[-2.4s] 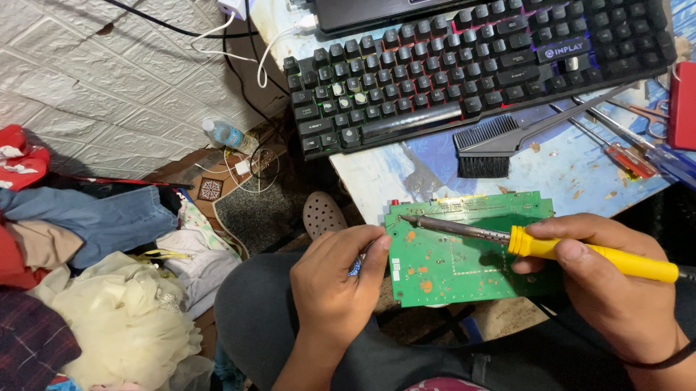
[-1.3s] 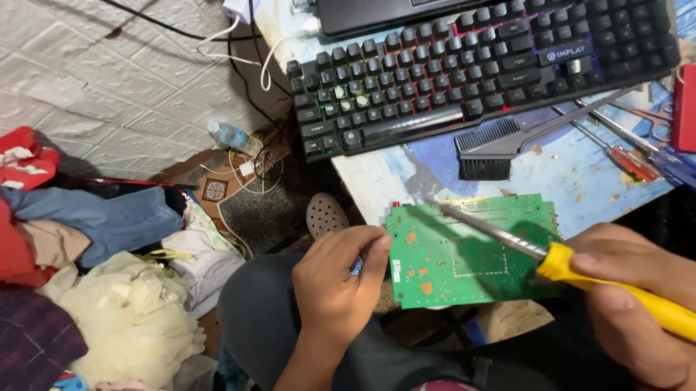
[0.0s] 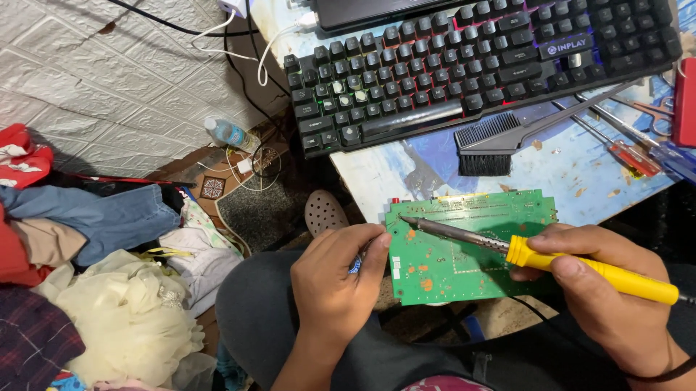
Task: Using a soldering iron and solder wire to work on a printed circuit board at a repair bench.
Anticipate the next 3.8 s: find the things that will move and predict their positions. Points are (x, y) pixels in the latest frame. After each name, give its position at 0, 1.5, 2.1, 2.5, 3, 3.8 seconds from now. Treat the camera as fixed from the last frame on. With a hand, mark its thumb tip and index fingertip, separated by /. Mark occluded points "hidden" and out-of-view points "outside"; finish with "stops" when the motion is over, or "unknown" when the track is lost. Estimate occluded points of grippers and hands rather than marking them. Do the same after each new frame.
right hand: (559, 263)/(539, 242) (553, 272)/(530, 253) stops

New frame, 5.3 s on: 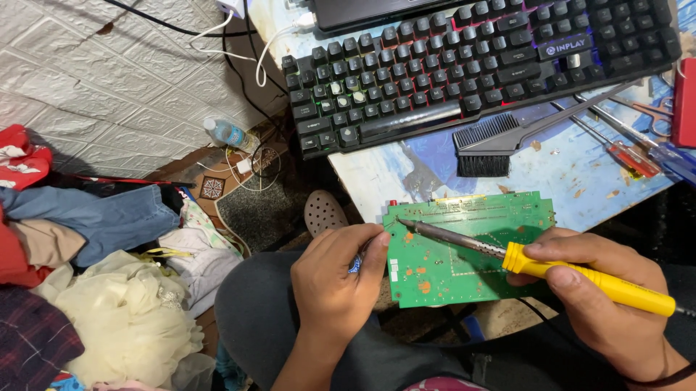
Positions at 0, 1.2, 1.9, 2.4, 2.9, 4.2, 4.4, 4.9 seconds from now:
yellow-handled soldering iron: (533, 263) (533, 262) (534, 262) (533, 262) (532, 262) (615, 275) (591, 262) (594, 249)
right hand: (553, 271)/(529, 251) (553, 269)/(533, 249) (553, 270)/(533, 250) (553, 270)/(533, 251) (553, 269)/(531, 250) (603, 267)/(585, 263) (615, 280)/(590, 244) (629, 255)/(593, 237)

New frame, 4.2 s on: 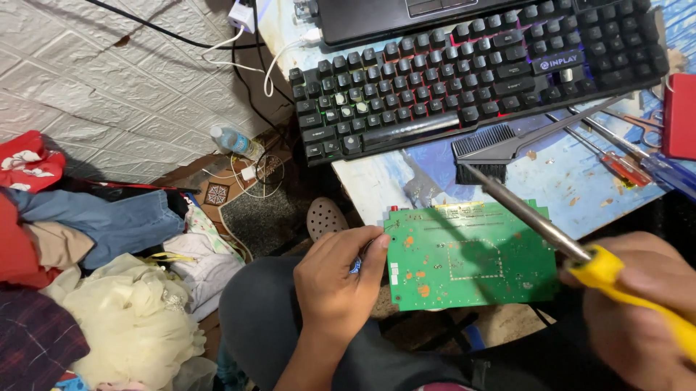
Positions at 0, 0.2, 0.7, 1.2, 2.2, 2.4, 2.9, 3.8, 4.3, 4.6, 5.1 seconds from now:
yellow-handled soldering iron: (609, 278) (583, 263) (588, 252) (536, 264) (529, 268) (526, 275) (524, 281) stops
right hand: (597, 270)/(580, 266) (606, 280)/(583, 246) (621, 257)/(587, 240) (555, 266)/(537, 250) (548, 273)/(530, 256) (545, 286)/(524, 264) (542, 296)/(521, 271) stops

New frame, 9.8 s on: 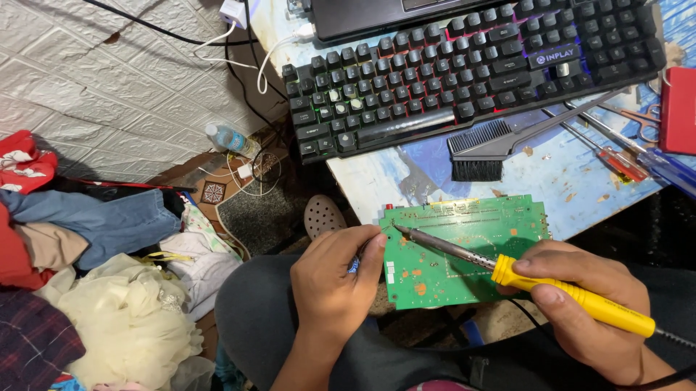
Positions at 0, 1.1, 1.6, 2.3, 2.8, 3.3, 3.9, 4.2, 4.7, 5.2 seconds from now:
yellow-handled soldering iron: (521, 277) (578, 269) (608, 248) (624, 249) (656, 254) (694, 253) (671, 265) (656, 267) outside (677, 298)
green printed circuit board: (464, 252) (464, 252) (464, 252) (464, 248) (394, 252) (358, 294) (379, 222) (381, 228) (411, 214) (420, 217)
small solder wire coil with blue label: (353, 266) hidden hidden hidden (329, 332) hidden hidden hidden hidden hidden
left hand: (380, 239)/(381, 235) (355, 237)/(357, 218) (370, 300)/(383, 287) (394, 298)/(396, 307) (306, 291)/(326, 291) (298, 223)/(303, 229) (437, 161)/(420, 161) (448, 167)/(428, 172) (462, 152)/(443, 158) (465, 233)/(466, 234)
right hand: (540, 288)/(522, 267) (608, 283)/(583, 253) (648, 251)/(613, 237) (649, 269)/(633, 243) (682, 284)/(660, 250) outside outside/(676, 259) outside/(661, 263) outside outside/(686, 294)

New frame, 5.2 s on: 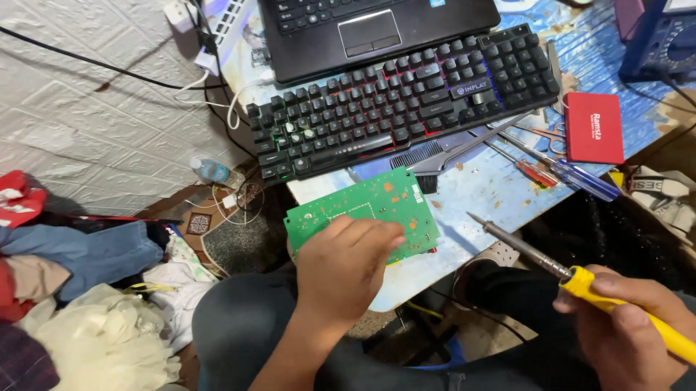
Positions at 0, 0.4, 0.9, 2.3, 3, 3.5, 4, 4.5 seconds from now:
yellow-handled soldering iron: (589, 289) (561, 300) (556, 305) (544, 303) stops
left hand: (397, 237)/(400, 239) (405, 235)/(401, 235) (396, 249)/(401, 237) (414, 249)/(413, 244) (414, 247)/(412, 246) stops
right hand: (621, 306)/(597, 286) (589, 317)/(562, 297) (581, 323)/(555, 300) (568, 315)/(544, 298) (566, 316)/(542, 299) (565, 318)/(539, 298) stops

